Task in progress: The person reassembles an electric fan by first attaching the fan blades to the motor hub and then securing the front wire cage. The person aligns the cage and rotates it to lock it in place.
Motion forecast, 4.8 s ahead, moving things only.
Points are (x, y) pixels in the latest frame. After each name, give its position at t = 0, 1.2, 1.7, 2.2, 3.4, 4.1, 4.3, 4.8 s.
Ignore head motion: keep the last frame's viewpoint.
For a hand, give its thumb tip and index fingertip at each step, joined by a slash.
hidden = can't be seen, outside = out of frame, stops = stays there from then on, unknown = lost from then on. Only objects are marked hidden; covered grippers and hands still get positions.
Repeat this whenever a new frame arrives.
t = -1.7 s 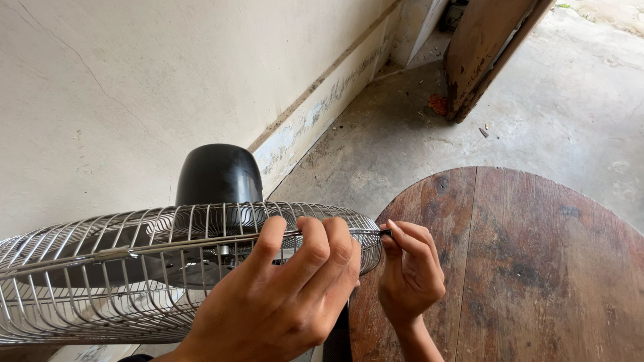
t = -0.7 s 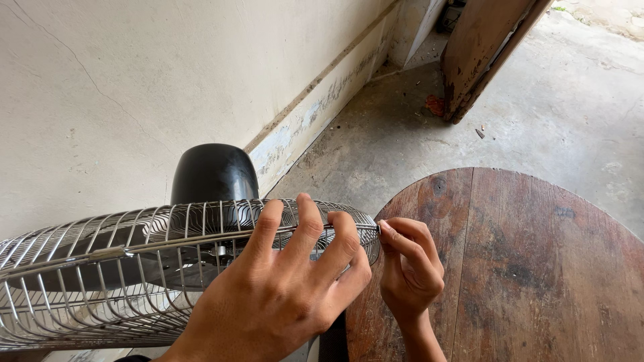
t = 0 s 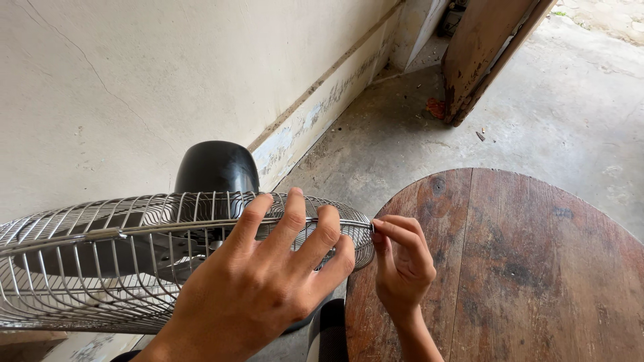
black pedestal fan with wire cage: (186, 251) (137, 282) (62, 306) (62, 300) (89, 307) (72, 304) (77, 303) (95, 296)
left hand: (321, 259)/(334, 237) (158, 330)/(100, 257) (38, 344)/outside outside outside/(12, 355) outside outside outside/(14, 359)
right hand: (377, 232)/(378, 220) (329, 266)/(352, 224) (158, 303)/(160, 255) (125, 311)/(100, 291) outside outside outside outside/(78, 358)

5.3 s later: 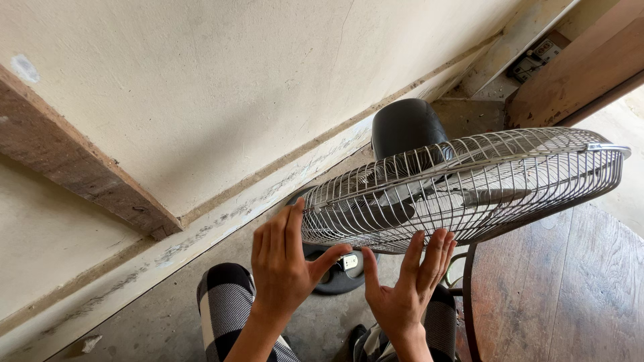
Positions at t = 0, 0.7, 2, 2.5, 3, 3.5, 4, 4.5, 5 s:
black pedestal fan with wire cage: (450, 187) (442, 180) (446, 183) (445, 179) (468, 186) (463, 188) (491, 201) (483, 205) (476, 205)
left hand: (347, 251)/(298, 204) (304, 236)/(288, 199) (387, 236)/(388, 210) (345, 199)/(345, 170) (485, 186)/(491, 129) (456, 184)/(457, 127) (499, 153)/(491, 120) (513, 152)/(486, 131) (508, 165)/(491, 123)
right hand: (365, 252)/(422, 232) (354, 255)/(402, 234) (448, 217)/(521, 196) (413, 247)/(459, 228) (502, 199)/(567, 159) (498, 227)/(552, 202) (524, 177)/(581, 129) (492, 214)/(567, 145) (534, 232)/(603, 183)

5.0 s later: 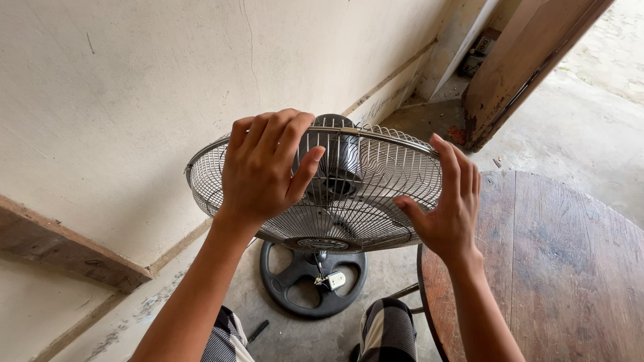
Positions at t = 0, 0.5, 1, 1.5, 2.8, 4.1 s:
left hand: (319, 148)/(307, 119) (321, 154)/(307, 121) (326, 161)/(308, 123) (322, 171)/(310, 120) (316, 202)/(312, 185) (415, 234)/(437, 223)
right hand: (398, 198)/(438, 142) (367, 199)/(408, 135) (355, 172)/(388, 121) (372, 195)/(403, 150) (372, 246)/(386, 226) (433, 253)/(425, 237)

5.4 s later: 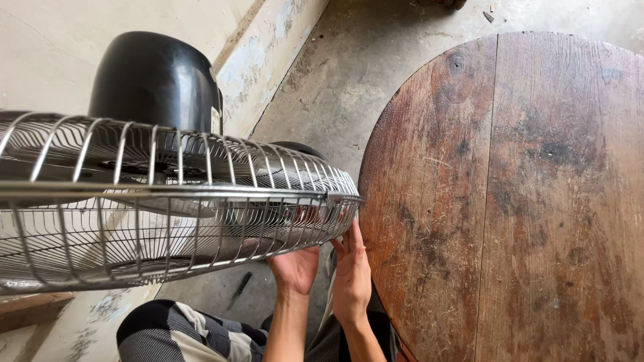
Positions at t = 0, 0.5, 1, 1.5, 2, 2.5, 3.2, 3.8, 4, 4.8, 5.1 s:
black pedestal fan with wire cage: (166, 196) (164, 210) (164, 214) (163, 223) (163, 198) (153, 186) (74, 207) outside outside (27, 227) outside
left hand: (267, 223)/(291, 204) (274, 230)/(292, 214) (277, 235)/(296, 221) (281, 235)/(296, 226) (261, 236)/(279, 219) (261, 278)/(253, 274) (175, 290)/(76, 269) outside outside (10, 291)/outside (14, 306)/outside
right hand: (362, 247)/(353, 212) (362, 240)/(347, 213) (360, 239)/(346, 210) (346, 232)/(337, 210) (311, 229)/(330, 200) (318, 235)/(344, 199) (300, 272)/(376, 227) (159, 295)/(200, 250) (70, 288)/(4, 231) (228, 234)/(205, 210) (168, 249)/(144, 205)

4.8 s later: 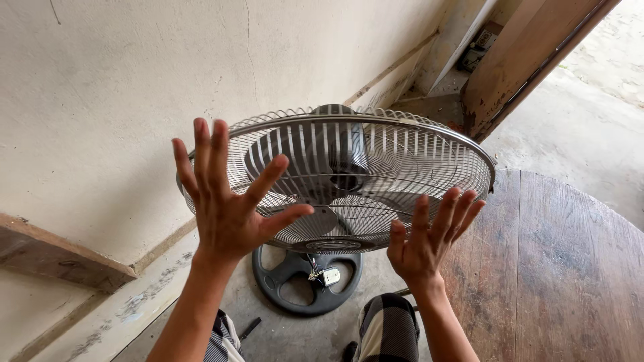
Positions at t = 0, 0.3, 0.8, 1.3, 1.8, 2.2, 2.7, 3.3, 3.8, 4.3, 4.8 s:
black pedestal fan with wire cage: (339, 181) (338, 185) (332, 185) (328, 179) (315, 180) (300, 180) (308, 178) (337, 176) (328, 177) stops
left hand: (310, 210)/(279, 159) (318, 217)/(277, 160) (312, 219)/(275, 168) (239, 209)/(179, 166) (184, 205)/(188, 188) (193, 217)/(195, 196) (200, 235)/(197, 202) (263, 263)/(214, 246) (318, 226)/(293, 199) (322, 185)/(297, 131) (328, 168)/(300, 102)
right hand: (397, 220)/(422, 196) (395, 211)/(434, 181) (351, 195)/(376, 157) (351, 215)/(373, 186) (306, 219)/(345, 181) (271, 222)/(318, 178) (297, 230)/(315, 205) (313, 251)/(324, 230) (345, 211)/(365, 180) (393, 183)/(443, 129) (397, 169)/(448, 117)

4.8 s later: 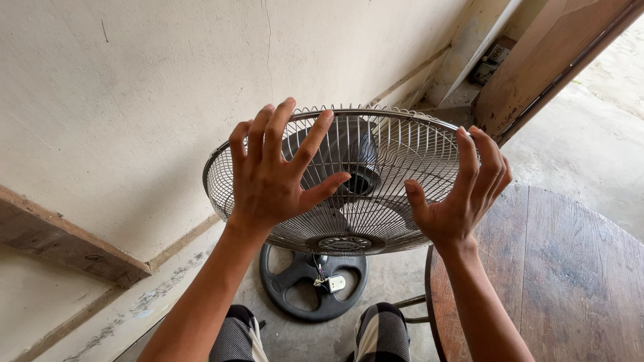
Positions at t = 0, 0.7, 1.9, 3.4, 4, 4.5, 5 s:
black pedestal fan with wire cage: (347, 181) (352, 185) (350, 180) (341, 180) (331, 181) (328, 180) (335, 181)
left hand: (347, 176)/(326, 116) (343, 183)/(315, 127) (333, 224)/(315, 198) (373, 268)/(375, 248) (360, 267)/(373, 255) (352, 275)/(357, 255) (348, 278)/(352, 256)
right hand: (411, 179)/(460, 134) (411, 194)/(459, 147) (376, 229)/(413, 206) (419, 246)/(447, 225) (381, 274)/(407, 249) (400, 270)/(430, 246) (372, 269)/(403, 248)

